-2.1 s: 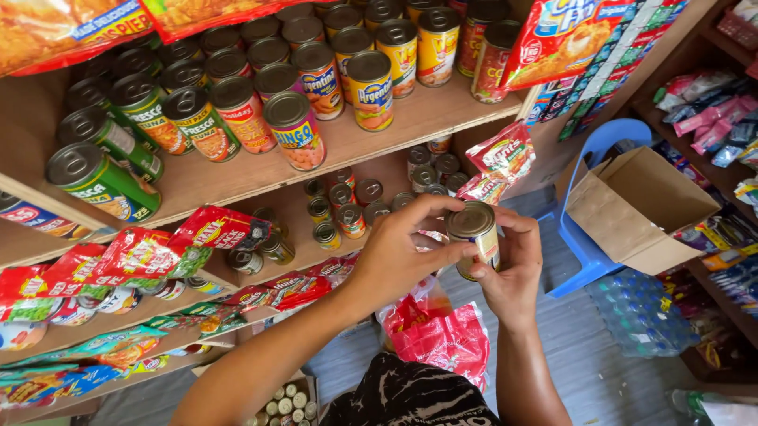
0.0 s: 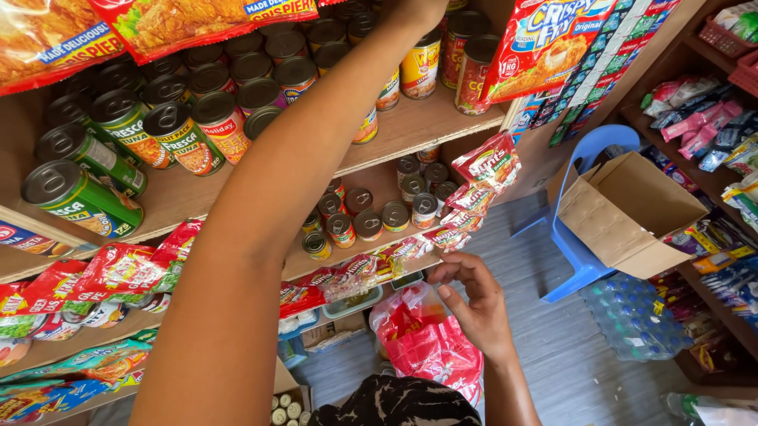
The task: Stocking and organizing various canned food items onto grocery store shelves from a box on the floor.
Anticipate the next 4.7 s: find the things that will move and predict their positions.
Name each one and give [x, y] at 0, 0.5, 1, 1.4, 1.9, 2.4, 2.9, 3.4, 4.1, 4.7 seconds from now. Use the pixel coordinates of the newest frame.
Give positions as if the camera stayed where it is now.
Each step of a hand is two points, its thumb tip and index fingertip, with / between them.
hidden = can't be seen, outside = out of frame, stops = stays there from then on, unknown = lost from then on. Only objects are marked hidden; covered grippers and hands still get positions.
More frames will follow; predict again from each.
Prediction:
orange and blue Argentina can: hidden hidden hidden hidden outside outside outside [223, 403] [193, 409] outside
green Fresca tuna can: hidden hidden hidden hidden outside outside outside [222, 414] outside outside
right hand: [438, 288]/[444, 256] [431, 287]/[437, 255] [410, 290]/[410, 266] [337, 364]/[329, 350] outside outside [303, 411]/[302, 404] [298, 417]/[299, 413] [292, 400]/[293, 395] [254, 420]/[247, 425]

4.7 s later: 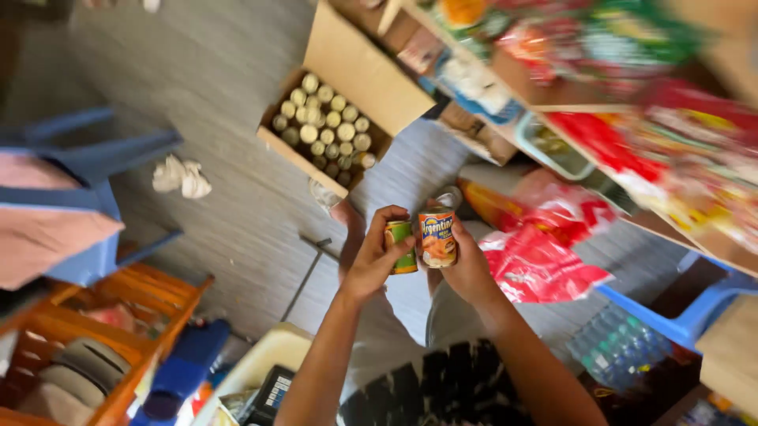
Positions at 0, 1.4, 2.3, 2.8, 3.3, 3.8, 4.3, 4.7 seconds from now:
left hand: [421, 255]/[409, 218] outside outside outside outside outside outside outside

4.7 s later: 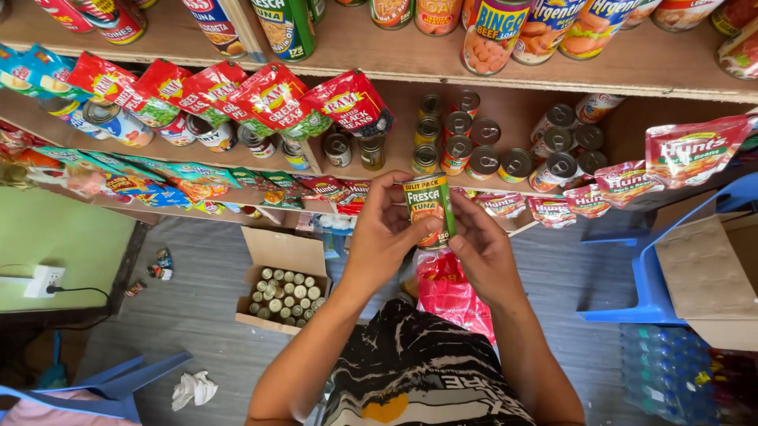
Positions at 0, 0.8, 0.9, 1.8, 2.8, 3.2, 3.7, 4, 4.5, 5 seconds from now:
green Fresca tuna can: [429, 211] [414, 162] [397, 113] [408, 29] hidden hidden hidden hidden hidden hidden
left hand: [435, 221]/[410, 178] [429, 191]/[391, 140] [413, 141]/[362, 84] [405, 59]/outside [276, 340]/[273, 334] [274, 313]/[270, 310] [303, 270]/[295, 270] [296, 256]/[285, 259] [290, 257]/[276, 268] [299, 261]/[288, 270]
right hand: [450, 238]/[449, 193] [453, 228]/[463, 181] [455, 228]/[464, 184] [418, 245]/[416, 218] [305, 315]/[310, 311] [295, 312]/[300, 312] [319, 282]/[322, 283] stops

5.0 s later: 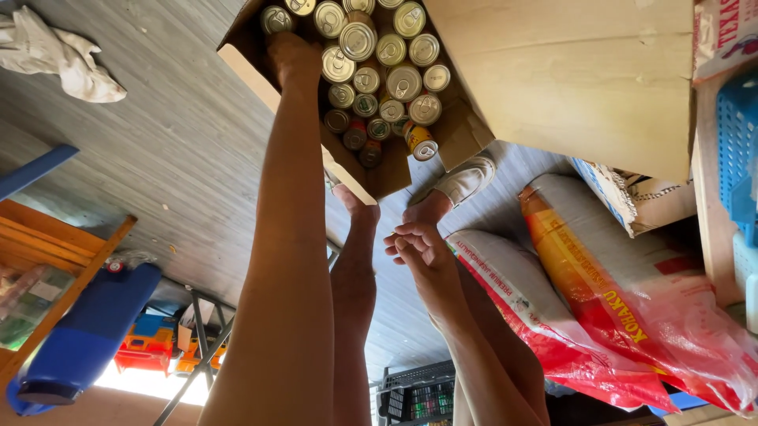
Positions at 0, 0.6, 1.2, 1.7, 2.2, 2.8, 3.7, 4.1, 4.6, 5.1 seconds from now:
short yellow can: hidden [311, 41] [374, 207] hidden hidden hidden hidden hidden hidden hidden
left hand: [313, 37]/[276, 34] [327, 52]/[316, 52] [377, 214]/[342, 177] unknown
right hand: [400, 241]/[397, 231] [405, 237]/[399, 228] [426, 264]/[414, 250] outside unknown

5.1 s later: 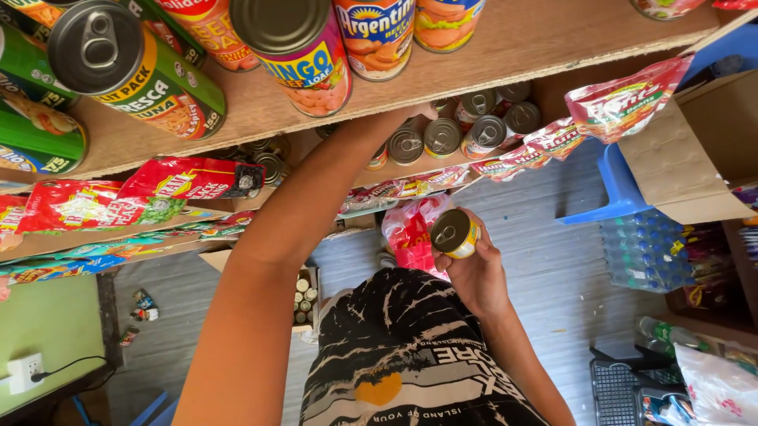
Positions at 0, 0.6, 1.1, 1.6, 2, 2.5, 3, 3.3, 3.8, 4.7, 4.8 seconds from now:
short yellow can: [435, 118] [434, 94] [434, 97] [434, 105] [434, 105] hidden hidden hidden hidden hidden hidden
short yellow can: [456, 233] [458, 240] [463, 235] [467, 228] [446, 161] [436, 98] [442, 94] [411, 114] hidden hidden hidden
left hand: [442, 118]/[433, 87] [439, 114]/[435, 75] [439, 163]/[442, 114] [456, 225]/[466, 179] [440, 191]/[461, 143] [434, 126]/[436, 66] [439, 121]/[437, 67] [428, 180]/[422, 140] [259, 393]/[258, 393] [249, 331]/[242, 331] [260, 317]/[254, 317]
right hand: [481, 239]/[456, 209] [482, 246]/[458, 215] [491, 230]/[448, 228] [493, 216]/[449, 226] [491, 199]/[435, 202] [490, 228]/[440, 227] [477, 231]/[430, 236] [411, 256]/[391, 258] [291, 351]/[277, 339] [257, 334]/[256, 329] [265, 321]/[265, 317]

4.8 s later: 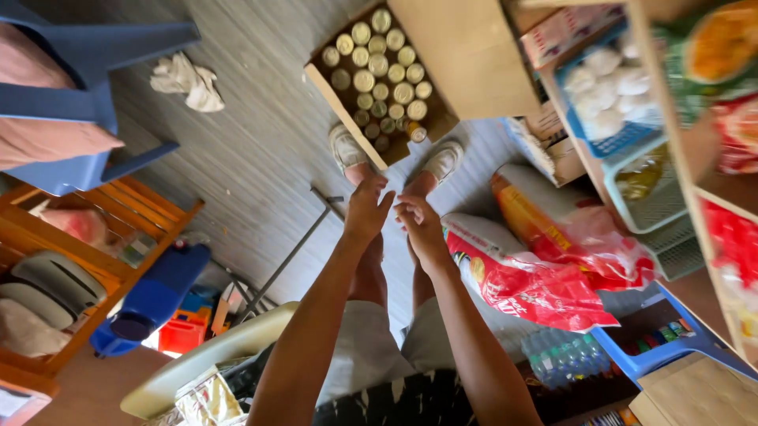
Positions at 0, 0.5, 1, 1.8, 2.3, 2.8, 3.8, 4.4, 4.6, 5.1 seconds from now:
stack of short yellow cans: hidden [385, 86] [394, 95] [392, 98] [395, 114] [411, 208] outside outside outside outside
short yellow can: hidden hidden hidden hidden hidden [423, 202] outside outside outside outside
left hand: [393, 194]/[385, 182] [411, 152]/[406, 145] [406, 107]/[378, 89] [407, 106]/[388, 90] [406, 127]/[385, 108] [414, 236]/[409, 197] outside outside outside outside
right hand: [400, 214]/[398, 203] [416, 188]/[415, 184] [417, 185]/[415, 180] [414, 190]/[411, 185] [420, 190]/[417, 186] [445, 211]/[432, 195] outside outside outside outside

